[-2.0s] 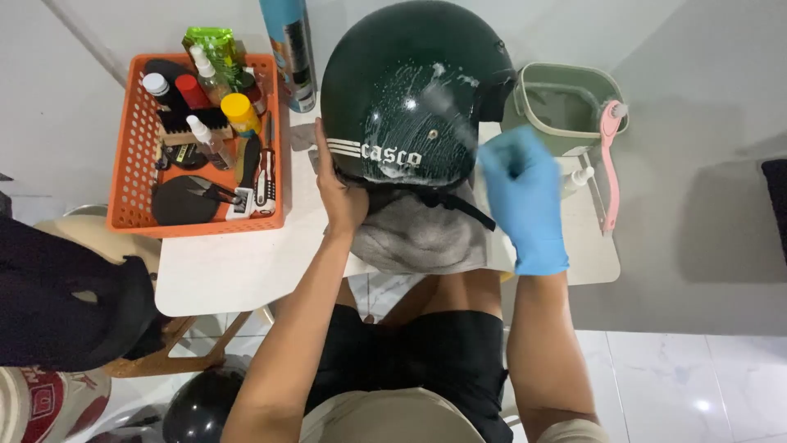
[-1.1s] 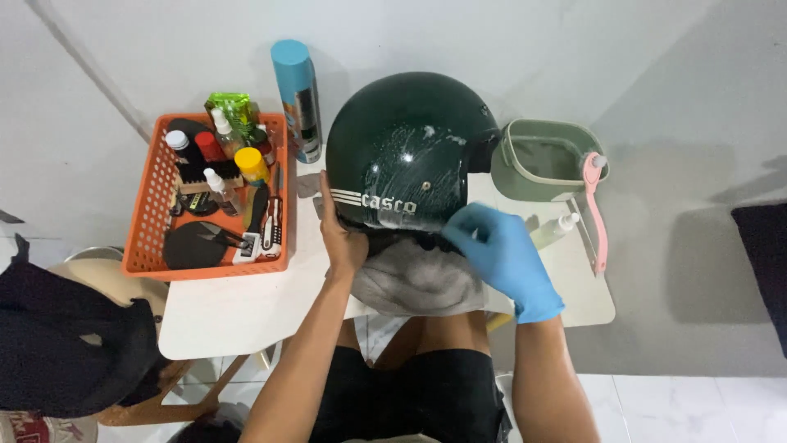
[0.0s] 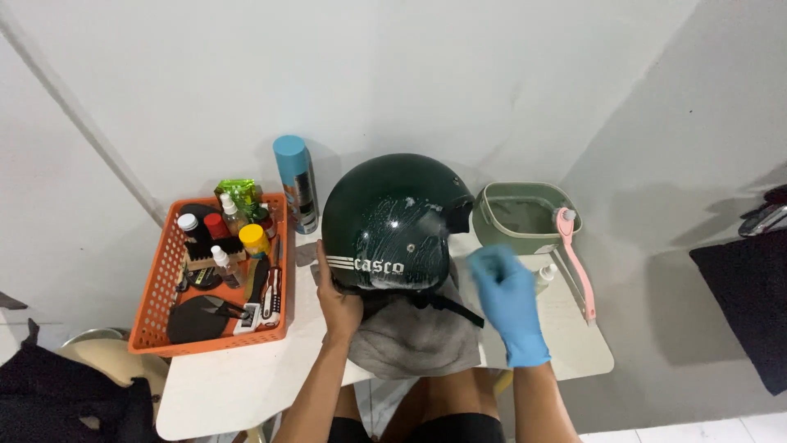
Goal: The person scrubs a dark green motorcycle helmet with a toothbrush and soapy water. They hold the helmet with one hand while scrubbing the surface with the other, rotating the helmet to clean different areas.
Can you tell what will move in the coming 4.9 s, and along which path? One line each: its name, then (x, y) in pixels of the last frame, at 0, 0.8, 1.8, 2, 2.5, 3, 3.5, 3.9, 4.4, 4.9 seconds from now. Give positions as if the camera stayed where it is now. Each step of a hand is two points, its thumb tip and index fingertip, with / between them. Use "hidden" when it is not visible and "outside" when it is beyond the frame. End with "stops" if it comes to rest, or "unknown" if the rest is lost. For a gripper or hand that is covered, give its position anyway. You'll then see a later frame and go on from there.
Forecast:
clear toothbrush: (457, 245) (459, 246) (456, 268) (468, 263) (459, 273) (458, 270) (445, 288) (456, 250) (464, 222) (479, 209)
right hand: (472, 262)/(471, 258) (477, 258)/(476, 253) (471, 281)/(470, 275) (485, 279)/(482, 275) (476, 285)/(471, 282) (473, 283)/(470, 279) (463, 292)/(456, 289) (473, 260)/(473, 258) (481, 241)/(482, 238) (492, 228)/(490, 227)

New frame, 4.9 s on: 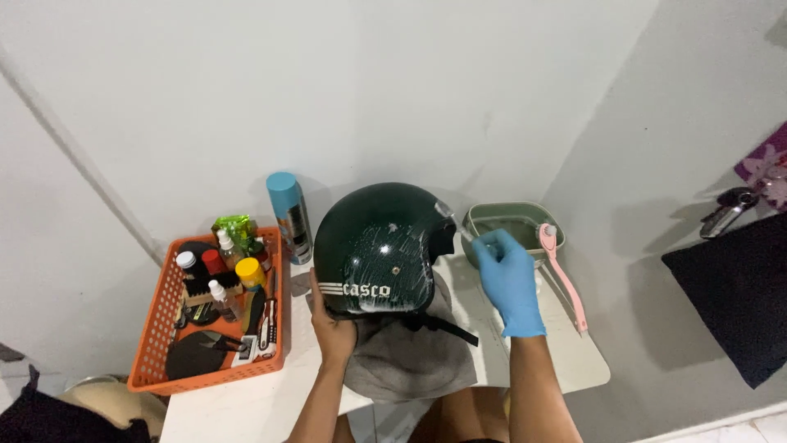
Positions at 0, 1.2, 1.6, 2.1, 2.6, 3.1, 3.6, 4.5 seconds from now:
clear toothbrush: (462, 229) (447, 249) (446, 277) (445, 282) (443, 296) (425, 302) (404, 300) (419, 251)
left hand: (341, 295)/(309, 264) (340, 296)/(310, 264) (344, 299)/(310, 267) (342, 300)/(309, 267) (345, 311)/(309, 268) (346, 310)/(310, 267) (343, 296)/(312, 265) (342, 296)/(312, 264)
right hand: (476, 247)/(475, 245) (464, 264)/(463, 255) (461, 285)/(459, 277) (461, 288)/(459, 282) (465, 304)/(453, 304) (436, 303)/(440, 313) (432, 306)/(435, 306) (433, 267)/(436, 267)

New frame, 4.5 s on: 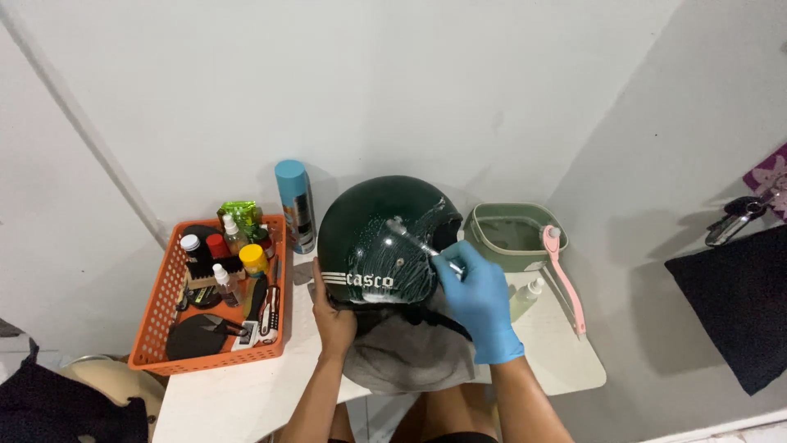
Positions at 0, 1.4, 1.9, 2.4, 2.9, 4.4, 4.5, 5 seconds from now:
clear toothbrush: (423, 246) (411, 287) (420, 288) (424, 288) (493, 230) (449, 224) (427, 253) (428, 239)
right hand: (436, 262)/(438, 262) (430, 296)/(430, 295) (436, 296)/(437, 293) (441, 291)/(443, 290) (501, 259)/(506, 248) (465, 247)/(461, 235) (453, 267)/(444, 253) (451, 255)/(444, 243)

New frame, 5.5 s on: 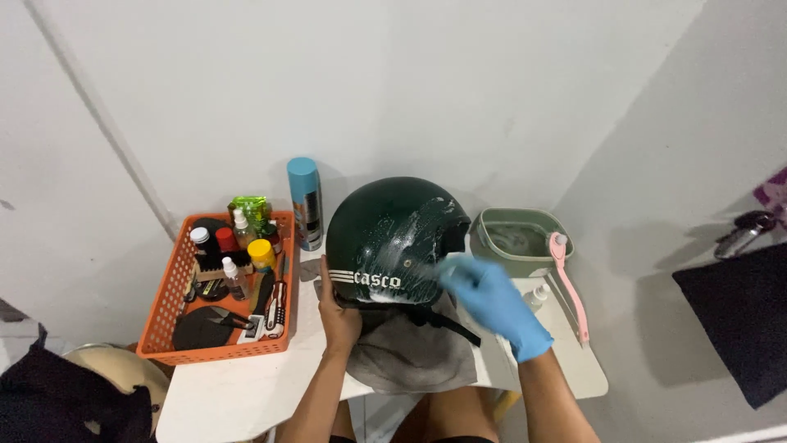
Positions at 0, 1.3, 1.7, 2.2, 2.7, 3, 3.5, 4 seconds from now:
clear toothbrush: (418, 267) (424, 303) (456, 278) (454, 254) (456, 246) (448, 262) (456, 222) (443, 223)
right hand: (438, 277)/(429, 265) (453, 297)/(447, 288) (470, 285)/(468, 276) (470, 268)/(467, 259) (472, 265)/(470, 257) (461, 272)/(459, 265) (473, 241)/(469, 237) (460, 242)/(457, 236)

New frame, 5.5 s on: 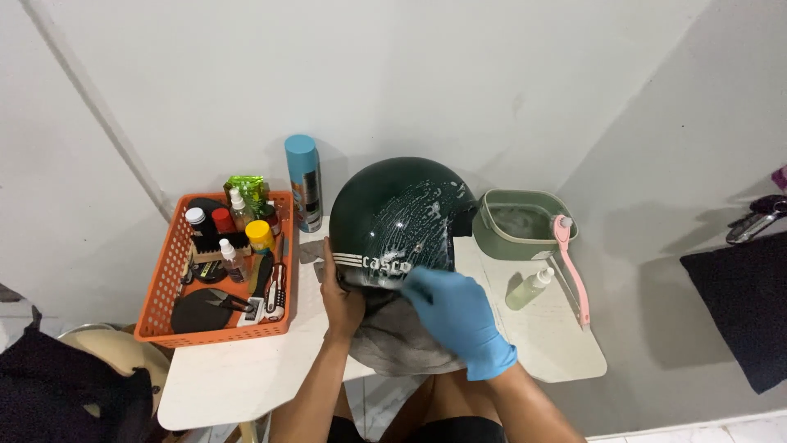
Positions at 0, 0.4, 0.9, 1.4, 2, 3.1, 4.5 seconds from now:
clear toothbrush: (395, 284) (420, 263) (457, 216) (477, 203) (435, 224) (412, 253) (442, 253)
right hand: (408, 289)/(407, 285) (432, 274)/(431, 271) (473, 237)/(472, 232) (489, 222)/(489, 220) (454, 236)/(450, 228) (417, 267)/(417, 263) (459, 273)/(459, 271)

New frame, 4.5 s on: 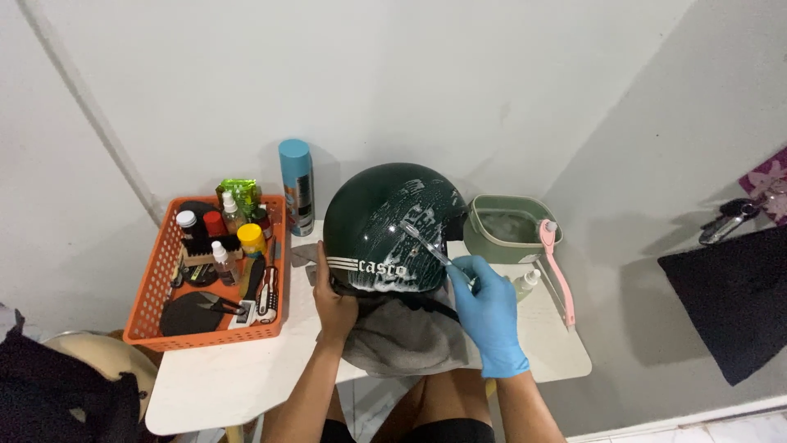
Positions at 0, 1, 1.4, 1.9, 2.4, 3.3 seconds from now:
clear toothbrush: (435, 252) (457, 272) (420, 288) (427, 293) (430, 293) (475, 275)
right hand: (452, 271)/(451, 269) (468, 282)/(466, 280) (433, 298)/(435, 292) (438, 299)/(440, 298) (439, 292)/(438, 296) (481, 305)/(484, 295)

